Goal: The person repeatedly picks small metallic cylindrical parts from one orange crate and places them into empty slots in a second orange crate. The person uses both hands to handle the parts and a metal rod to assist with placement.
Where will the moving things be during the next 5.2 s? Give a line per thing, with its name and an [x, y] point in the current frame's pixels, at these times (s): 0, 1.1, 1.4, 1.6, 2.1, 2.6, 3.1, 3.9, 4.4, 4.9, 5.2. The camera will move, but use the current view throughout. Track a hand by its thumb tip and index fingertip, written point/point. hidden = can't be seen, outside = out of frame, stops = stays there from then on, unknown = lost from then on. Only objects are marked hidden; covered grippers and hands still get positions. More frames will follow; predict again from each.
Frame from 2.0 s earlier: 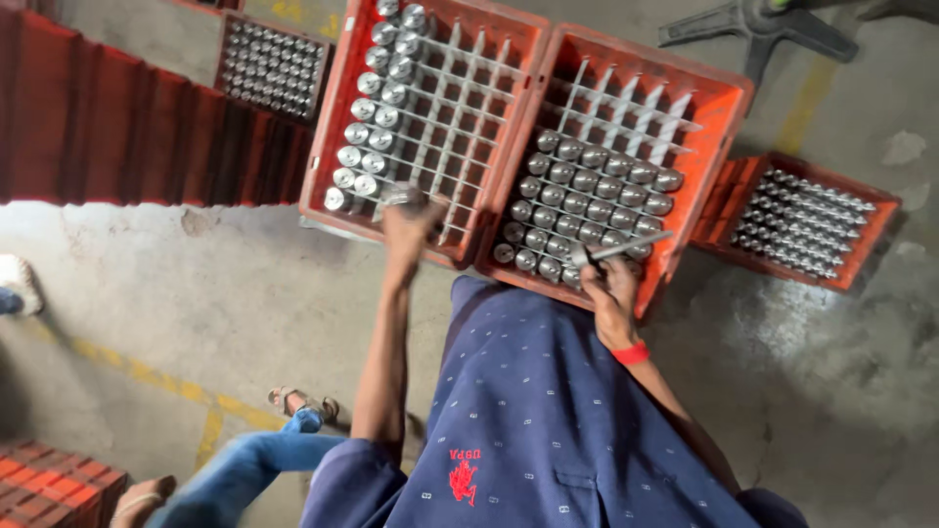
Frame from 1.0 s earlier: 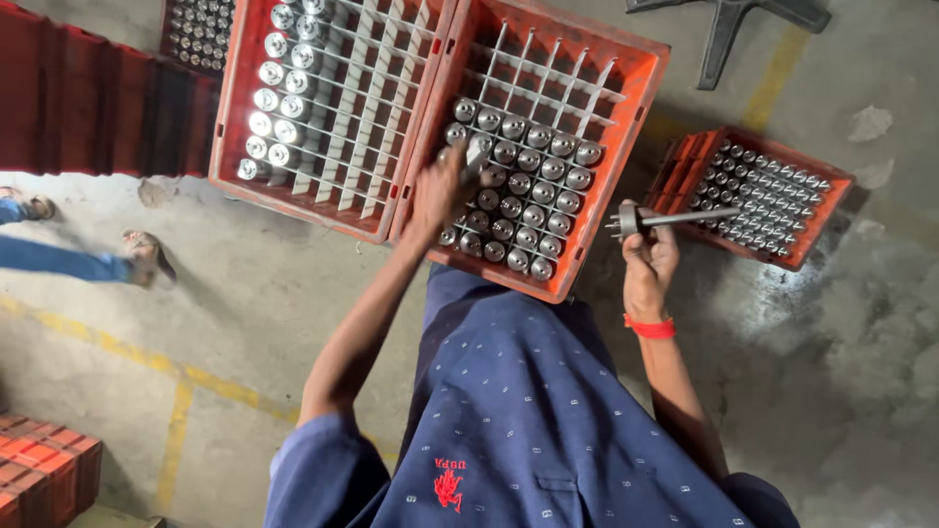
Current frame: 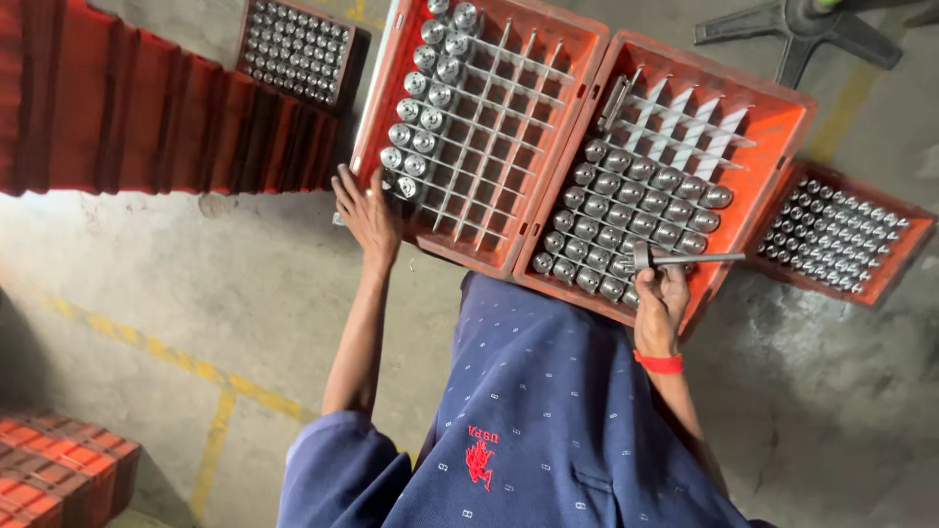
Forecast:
metal rod tool with pronged head: [679, 258] [698, 263] [686, 272] [729, 263] [740, 292] [726, 291] [705, 274] [692, 279] [693, 255] [744, 261] [733, 275]
shiny metal cylinder: [615, 103] [615, 103] [615, 103] [615, 103] [617, 93] [611, 109] [606, 126] stops
shiny metal cylinder: [383, 177] [614, 269] [621, 284] [613, 237] [627, 135] stops
shiny metal cylinder: [375, 200] [375, 200] [375, 200] [375, 200] [375, 200] [375, 200] [373, 201] [358, 213] [611, 266] [620, 224] [613, 102]
left hand: [392, 200]/[378, 166] [607, 284]/[610, 262] [626, 305]/[625, 274] [630, 260]/[617, 220] [622, 107]/[640, 89] [623, 118]/[615, 88] [381, 205]/[361, 186] [373, 224]/[349, 204] [609, 290]/[610, 268] [632, 242]/[624, 204] [594, 119]/[622, 90]
right hand: [640, 268]/[650, 250] [658, 281]/[663, 255] [650, 298]/[654, 272] [690, 270]/[697, 254] [703, 291]/[711, 276] [687, 293]/[694, 278] [669, 280]/[675, 266] [653, 289]/[661, 273] [654, 280]/[656, 250] [705, 271]/[713, 256] [691, 277]/[699, 263]

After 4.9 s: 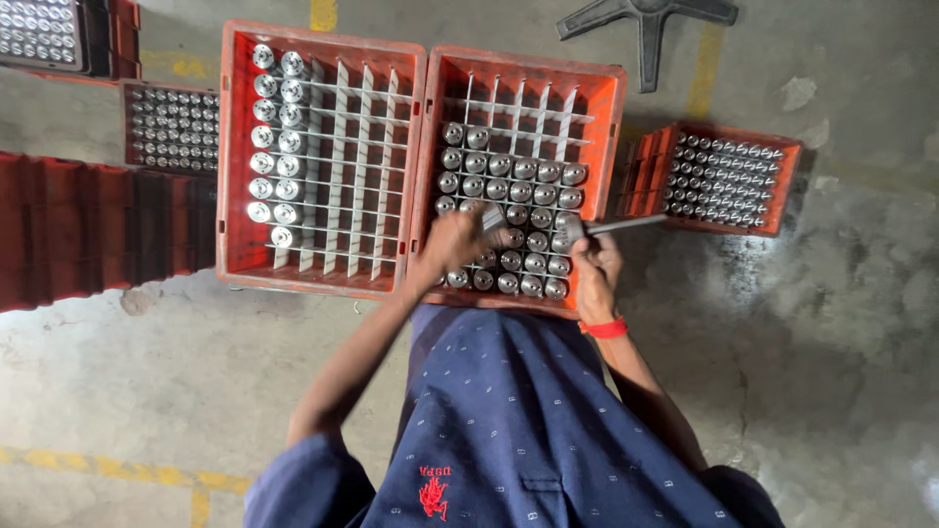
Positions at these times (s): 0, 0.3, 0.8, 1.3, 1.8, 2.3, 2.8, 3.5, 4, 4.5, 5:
metal rod tool with pronged head: [606, 226] [600, 241] [578, 253] [561, 254] [552, 251] [540, 256] [564, 244] [556, 261] [608, 249] [587, 262] [553, 250]
shiny metal cylinder: [491, 220] [454, 111] stops
shiny metal cylinder: [282, 236] [282, 236] [280, 236] [290, 259] [312, 251] [335, 242] [478, 274] [503, 287] [476, 116] stops
left hand: [506, 234]/[492, 201] [443, 129]/[459, 98] [303, 241]/[270, 220] [195, 254]/[184, 253] [349, 248]/[352, 224] [354, 259]/[339, 226] [501, 291]/[492, 276] [503, 305]/[500, 280] [463, 129]/[468, 94] [337, 208]/[334, 178] [290, 219]/[267, 203]
right hand: [576, 243]/[580, 228] [566, 252]/[570, 238] [549, 265]/[550, 250] [529, 273]/[533, 250] [523, 273]/[526, 255] [510, 281]/[513, 262] [532, 272]/[533, 244] [525, 299]/[526, 268] [573, 262]/[577, 244] [553, 278]/[560, 258] [522, 272]/[525, 251]

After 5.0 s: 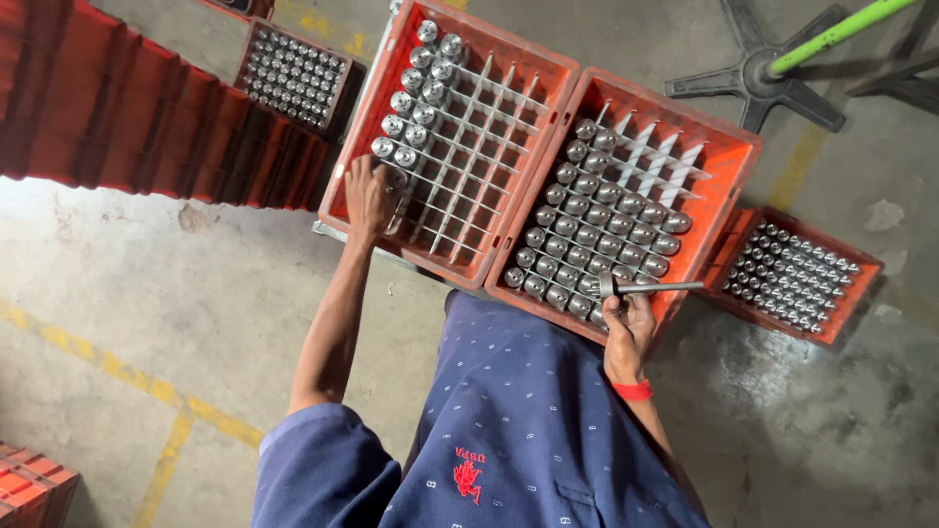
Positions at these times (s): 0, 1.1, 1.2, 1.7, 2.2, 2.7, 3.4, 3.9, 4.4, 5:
metal rod tool with pronged head: [646, 287] [656, 291] [695, 286] [688, 307] [656, 297] [623, 282] [669, 286] [688, 302] [657, 304] [636, 291]
shiny metal cylinder: [393, 177] [586, 304] [579, 274] [596, 104] stops
shiny metal cylinder: [374, 167] [374, 167] [374, 167] [374, 167] [373, 168] [456, 201] [587, 290] [613, 122] [628, 120] [628, 120]
shiny metal cylinder: [405, 155] [405, 155] [405, 155] [405, 155] [405, 155] [405, 155] [405, 155] [405, 155] [408, 153] [441, 190]
left hand: [401, 183]/[387, 162] [597, 326]/[593, 298] [596, 293]/[582, 259] [565, 153]/[600, 111] [385, 170]/[365, 144] [492, 212]/[475, 219] [601, 309]/[592, 282] [593, 151]/[624, 111] [422, 160]/[402, 132] [476, 198]/[464, 188]
right hand: [608, 299]/[615, 280] [623, 312]/[626, 290] [659, 292]/[666, 272] [649, 310]/[655, 299] [619, 303]/[627, 288] [588, 296]/[595, 277] [633, 293]/[637, 279] [653, 302]/[656, 292] [621, 308]/[628, 293] [598, 302]/[606, 284]

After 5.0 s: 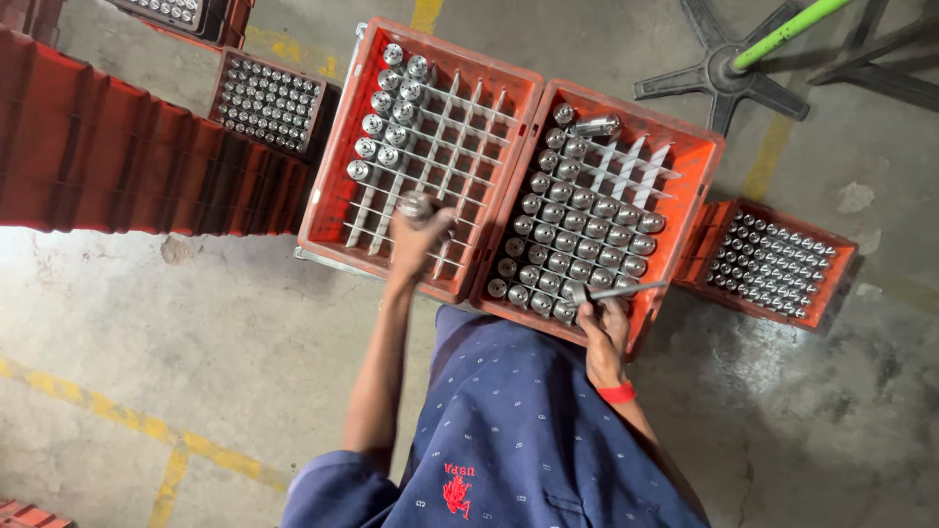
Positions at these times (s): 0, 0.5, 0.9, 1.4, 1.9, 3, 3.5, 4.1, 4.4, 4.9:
metal rod tool with pronged head: [616, 292] [623, 295] [690, 289] [691, 326] [684, 327] [608, 272] [641, 306] [688, 316] [662, 318] [623, 303]
shiny metal cylinder: [417, 208] [560, 307] [570, 249] [591, 177] stops
shiny metal cylinder: [358, 170] [358, 170] [358, 170] [358, 170] [358, 170] [517, 279] [573, 322] [594, 151] stops
left hand: [452, 214]/[439, 205] [566, 321]/[567, 297] [586, 265]/[568, 233] [592, 161]/[619, 131] [522, 166]/[525, 137] [524, 295]/[520, 278] [582, 345]/[585, 318] [578, 164]/[609, 139] [463, 173]/[473, 147] [394, 171]/[372, 146]
right hand: [581, 306]/[587, 287] [584, 319]/[593, 291] [650, 299]/[657, 284] [658, 328]/[664, 315] [650, 327]/[656, 316] [572, 297]/[576, 274] [608, 334]/[609, 308] [644, 323]/[656, 301] [627, 323]/[635, 308] [589, 315]/[598, 296]

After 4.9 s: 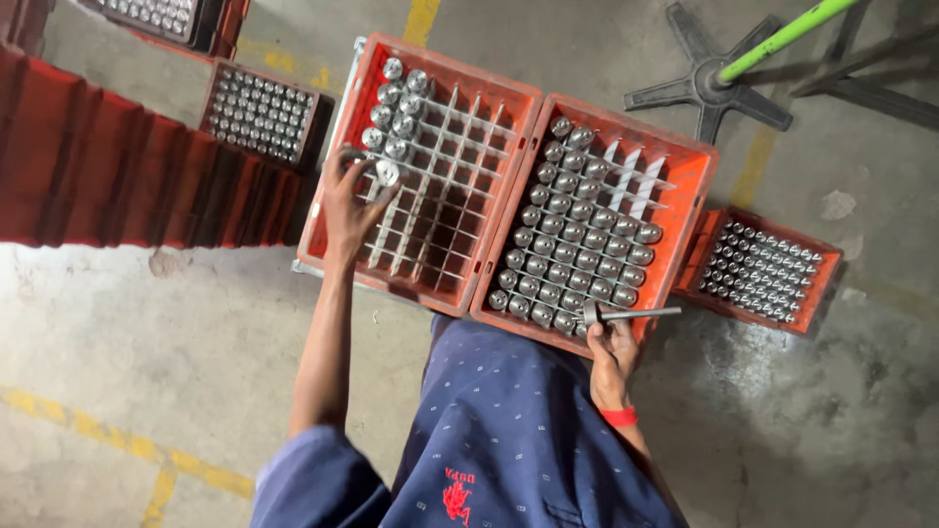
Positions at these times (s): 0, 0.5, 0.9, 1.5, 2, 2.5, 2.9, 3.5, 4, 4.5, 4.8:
metal rod tool with pronged head: [625, 314] [617, 288] [622, 303] [676, 316] [634, 310] [606, 299] [618, 292] [714, 303] [664, 326] [640, 320] [612, 293]
shiny metal cylinder: [386, 173] [543, 305] [566, 322] [606, 147] stops
shiny metal cylinder: [367, 160] [367, 160] [367, 160] [367, 160] [365, 160] [435, 217] [554, 305] [605, 216] [613, 186] stops
shiny metal cylinder: [396, 148] [396, 148] [396, 148] [396, 148] [396, 148] [396, 148] [396, 148] [396, 148] [396, 148] [395, 155] [486, 238]
left hand: [397, 184]/[374, 160] [549, 319]/[545, 297] [575, 340]/[573, 315] [580, 186]/[603, 155] [377, 163]/[352, 133] [472, 226]/[459, 225] [548, 322]/[548, 299] [606, 228]/[613, 192] [488, 182]/[495, 175] [406, 164]/[384, 140] [512, 255]/[502, 251]
right hand: [592, 325]/[600, 306] [581, 309]/[589, 288] [596, 331]/[598, 307] [646, 323]/[651, 309] [601, 319]/[606, 306] [576, 315]/[577, 299] [582, 310]/[588, 287] [676, 306]/[685, 291] [631, 328]/[638, 315] [606, 326]/[613, 311] [577, 308]/[579, 293]

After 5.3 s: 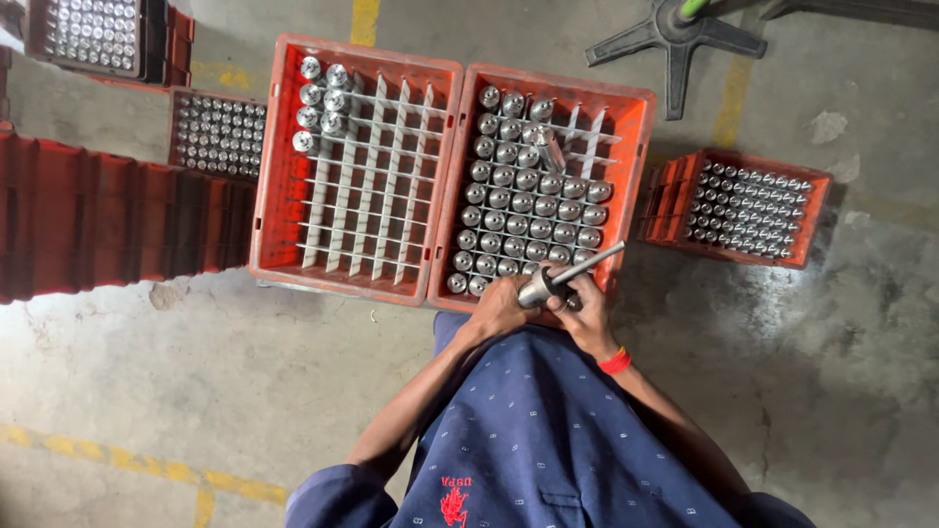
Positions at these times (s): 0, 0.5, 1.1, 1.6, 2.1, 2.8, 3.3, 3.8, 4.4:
metal rod tool with pronged head: [575, 270] [688, 262] [644, 274] [591, 268] [575, 269] [587, 274] [572, 260] [582, 254] [667, 250]
shiny metal cylinder: [533, 292] [572, 166] stops
shiny metal cylinder: [304, 141] [304, 141] [304, 141] [301, 142] [372, 188] [380, 179] [457, 252] [519, 286] [554, 241]
left hand: [540, 313]/[537, 290] [558, 181]/[596, 147] [461, 142]/[453, 136] [317, 140]/[284, 120] [358, 174]/[325, 157] [394, 182]/[372, 165] [483, 267]/[476, 256] [529, 302]/[521, 278] [572, 259]/[556, 223]
right hand: [547, 300]/[550, 273] [654, 267]/[661, 252] [612, 281]/[613, 268] [557, 279]/[564, 263] [543, 286]/[550, 268] [558, 292]/[562, 275] [539, 283]/[543, 264] [547, 285]/[549, 257] [630, 263]/[632, 254]

